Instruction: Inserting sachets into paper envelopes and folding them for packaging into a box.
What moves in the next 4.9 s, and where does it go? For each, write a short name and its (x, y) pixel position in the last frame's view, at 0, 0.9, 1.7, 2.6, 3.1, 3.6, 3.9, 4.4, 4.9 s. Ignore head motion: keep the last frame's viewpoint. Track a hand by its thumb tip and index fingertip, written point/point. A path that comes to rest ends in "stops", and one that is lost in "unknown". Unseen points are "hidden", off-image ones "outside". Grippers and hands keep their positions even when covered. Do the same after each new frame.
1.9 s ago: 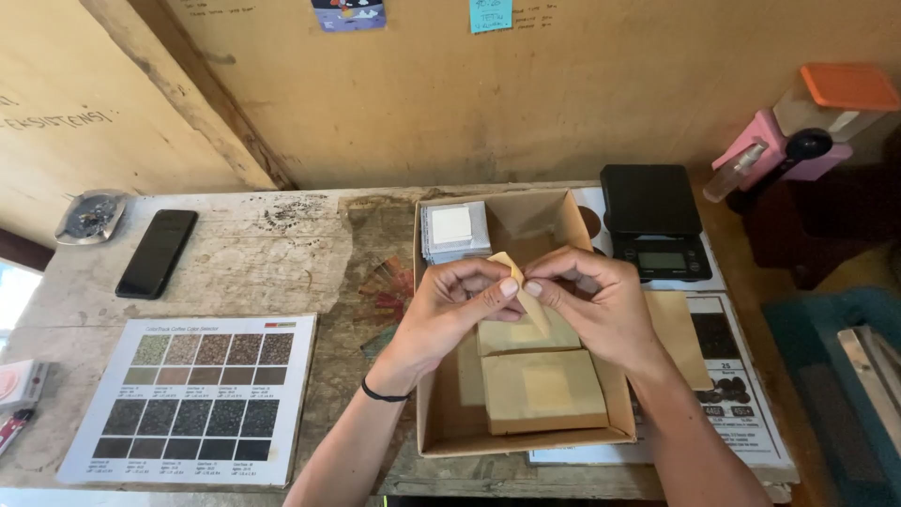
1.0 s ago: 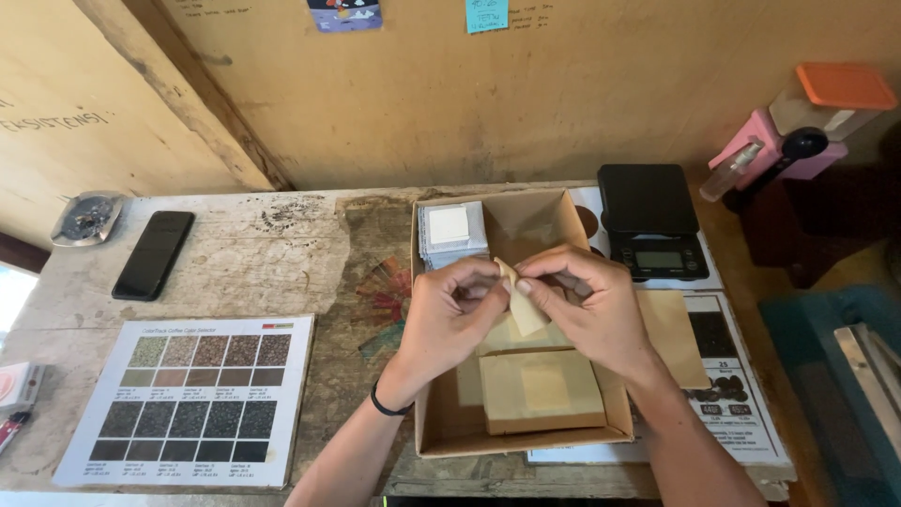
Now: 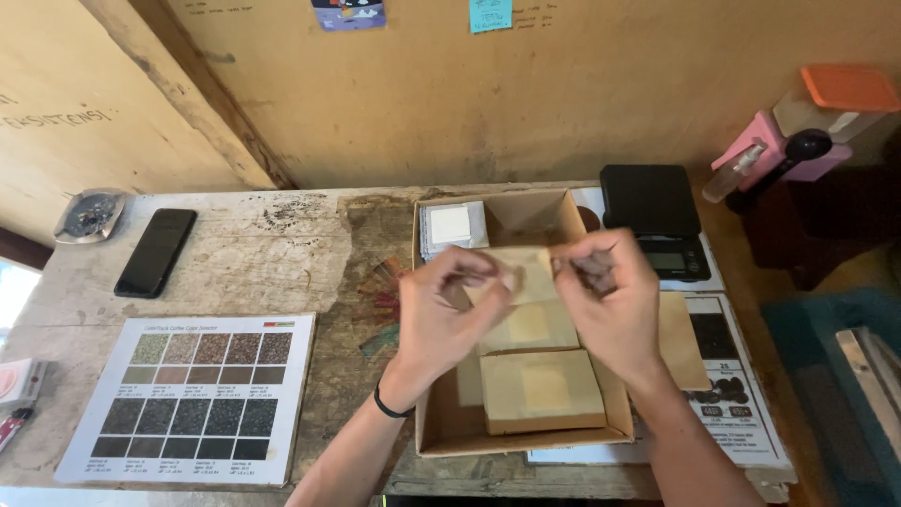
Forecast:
tan paper envelope: (512, 275) (502, 263) (501, 254) (507, 259) (500, 260) (500, 260) (504, 255) (497, 254) (460, 278)
left hand: (510, 284)/(502, 273) (448, 251)/(471, 260) (436, 241)/(460, 265) (438, 241)/(463, 272) (432, 241)/(463, 251) (424, 250)/(451, 251) (428, 230)/(458, 228) (428, 231)/(454, 228) (469, 255)/(500, 249)
right hand: (560, 261)/(569, 257) (538, 258)/(545, 260) (551, 259)/(550, 260) (555, 287)/(532, 259) (562, 292)/(525, 255) (574, 301)/(533, 270) (581, 298)/(526, 256) (572, 335)/(511, 264) (472, 393)/(464, 302)

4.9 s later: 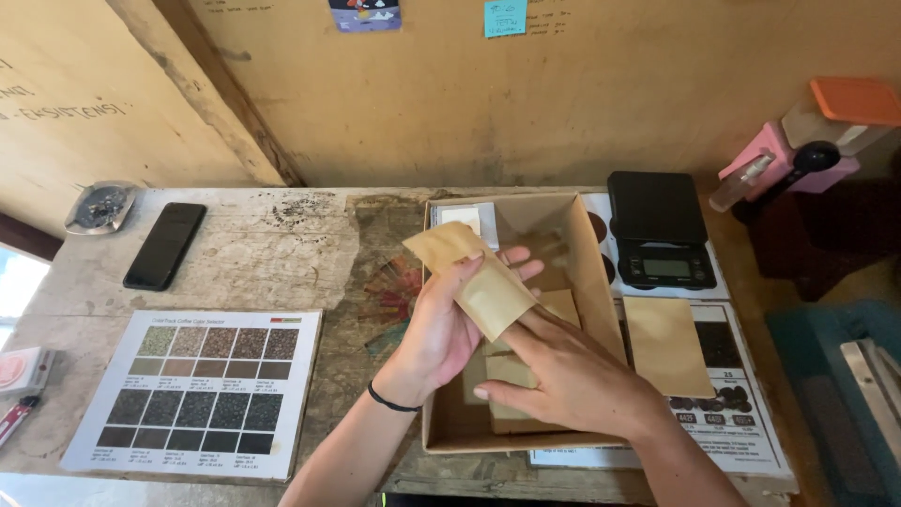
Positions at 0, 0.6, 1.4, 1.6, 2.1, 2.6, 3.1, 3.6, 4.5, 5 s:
tan paper envelope: (470, 277) (467, 275) (449, 272) (449, 270) (421, 265) (410, 261) (410, 261) (408, 261) (402, 261) (399, 261)
white filter sachet: (465, 220) (465, 220) (465, 220) (465, 220) (465, 220) (465, 220) (465, 220) (465, 220) (455, 223) (492, 209)
left hand: (480, 254)/(511, 249) (468, 249)/(492, 229) (458, 252)/(469, 230) (467, 254)/(471, 236) (429, 245)/(441, 223) (416, 241)/(426, 223) (417, 240)/(425, 221) (418, 240)/(424, 221) (406, 239)/(416, 219) (403, 241)/(413, 221)
right hand: (479, 391)/(473, 301) (477, 389)/(474, 325) (483, 354)/(482, 321) (481, 360)/(480, 317) (527, 233)/(513, 228) (468, 251)/(463, 227) (477, 252)/(461, 230) (470, 252)/(470, 241) (485, 249)/(458, 218) (508, 217)/(496, 196)

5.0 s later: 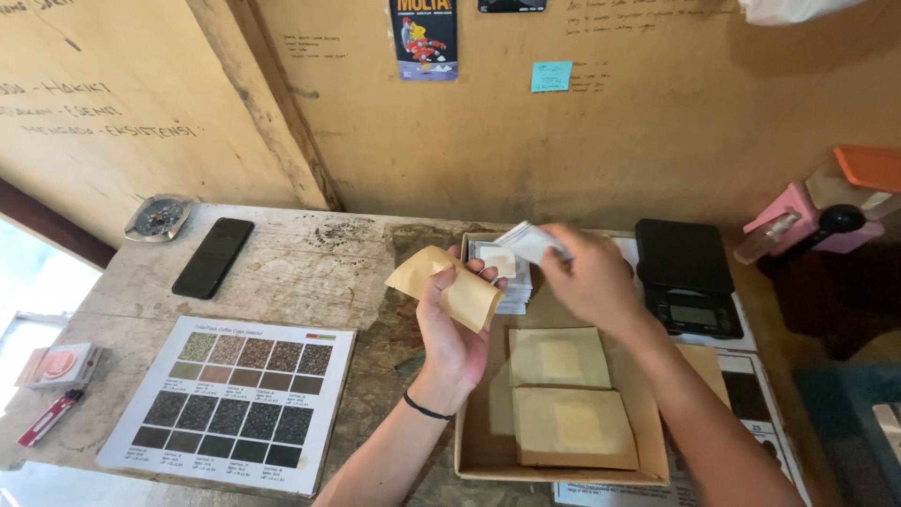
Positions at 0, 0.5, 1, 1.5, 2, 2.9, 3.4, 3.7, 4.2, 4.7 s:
tan paper envelope: (443, 287) (455, 285) (477, 286) (485, 286) stops
white filter sachet: (532, 245) (558, 308) (549, 343) (547, 348) (548, 348) (541, 355) (540, 351) (540, 349) (543, 348) (549, 346)
left hand: (451, 268)/(458, 251) (456, 263)/(470, 244) (483, 271)/(488, 241) (494, 275)/(499, 243) (496, 279)/(498, 240) (502, 279)/(504, 239) (505, 283)/(509, 241) (510, 289)/(520, 246) (504, 280)/(531, 247) (498, 277)/(530, 248)
right hand: (547, 254)/(537, 234) (558, 300)/(555, 299) (545, 324)/(540, 328) (552, 314)/(528, 317) (555, 315)/(538, 324) (542, 326)/(527, 338) (538, 343)/(536, 344) (539, 344)/(542, 348) (539, 340)/(547, 344) (549, 317)/(538, 333)

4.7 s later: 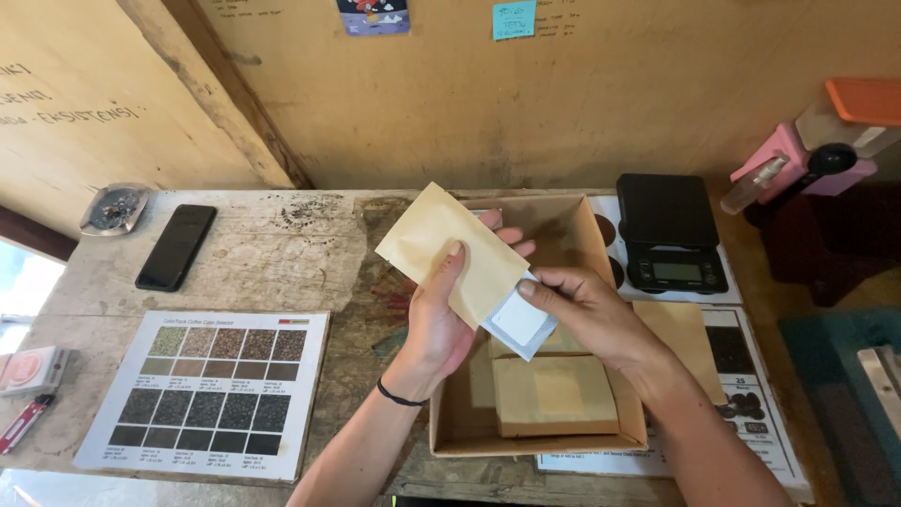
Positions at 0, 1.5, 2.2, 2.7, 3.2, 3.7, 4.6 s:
right hand: (518, 287)/(508, 304) (519, 286)/(513, 296) (525, 287)/(529, 282) (521, 291)/(525, 287) (518, 296)/(527, 284) stops

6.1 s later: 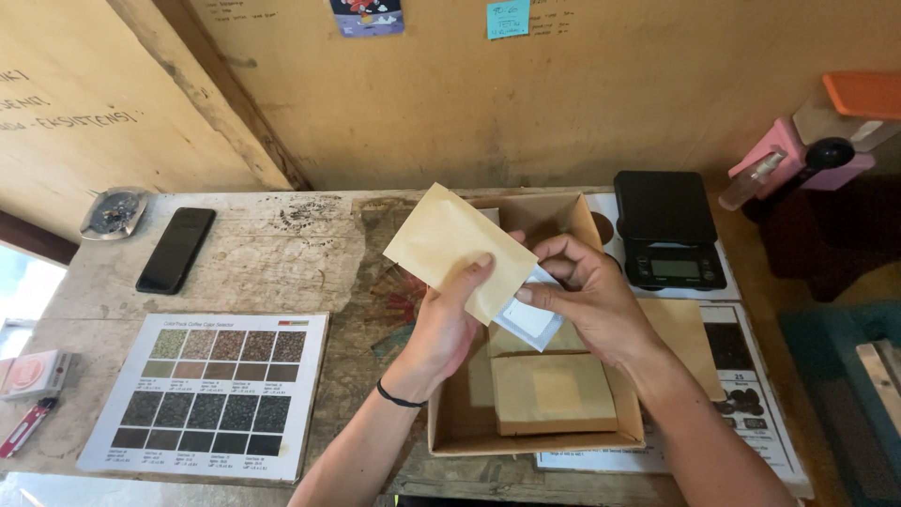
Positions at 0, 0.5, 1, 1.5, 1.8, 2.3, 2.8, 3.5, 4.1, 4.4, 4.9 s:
tan paper envelope: (460, 252) (469, 228) (470, 248) (446, 242) (443, 242) (446, 241) (442, 248) (448, 249) stops
white filter sachet: (531, 308) (538, 293) (546, 281) (530, 282) (531, 276) (540, 275) (533, 289) (525, 311) stops
left hand: (491, 262)/(506, 229) (516, 274)/(515, 254) (536, 287)/(540, 259) (494, 262)/(500, 243) (494, 260)/(497, 236) (479, 247)/(493, 233) (485, 258)/(487, 211) (465, 261)/(494, 210) (459, 260)/(498, 212) (461, 260)/(496, 214) (482, 265)/(495, 213)
right hand: (515, 299)/(531, 264) (519, 281)/(535, 252) (530, 271)/(529, 264) (500, 315)/(500, 268) (522, 279)/(520, 242) (524, 278)/(539, 245) (519, 286)/(530, 266) (511, 301)/(515, 298) (515, 299)/(521, 295) stops

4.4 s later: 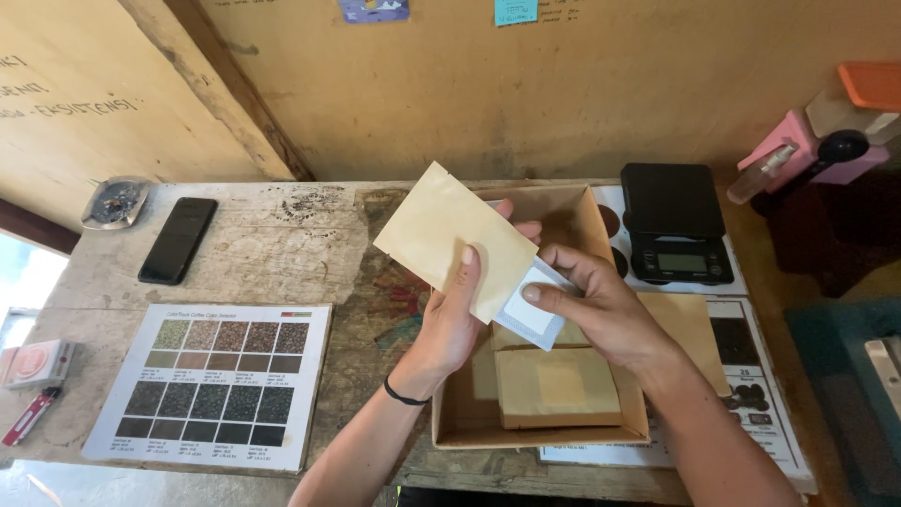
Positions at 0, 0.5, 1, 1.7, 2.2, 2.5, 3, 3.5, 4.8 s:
left hand: (468, 252)/(503, 205) (489, 257)/(502, 204) (496, 263)/(504, 207) (492, 259)/(510, 209) (498, 260)/(518, 214) (497, 258)/(516, 215) (494, 259)/(519, 215) (503, 266)/(524, 216) (513, 274)/(525, 220)
right hand: (523, 292)/(527, 290) (525, 295)/(529, 293) (521, 294)/(523, 297) (522, 288)/(521, 299) (521, 288)/(516, 302) (520, 288)/(523, 300) (511, 308)/(520, 298) (509, 310)/(522, 298) (513, 318)/(506, 306)

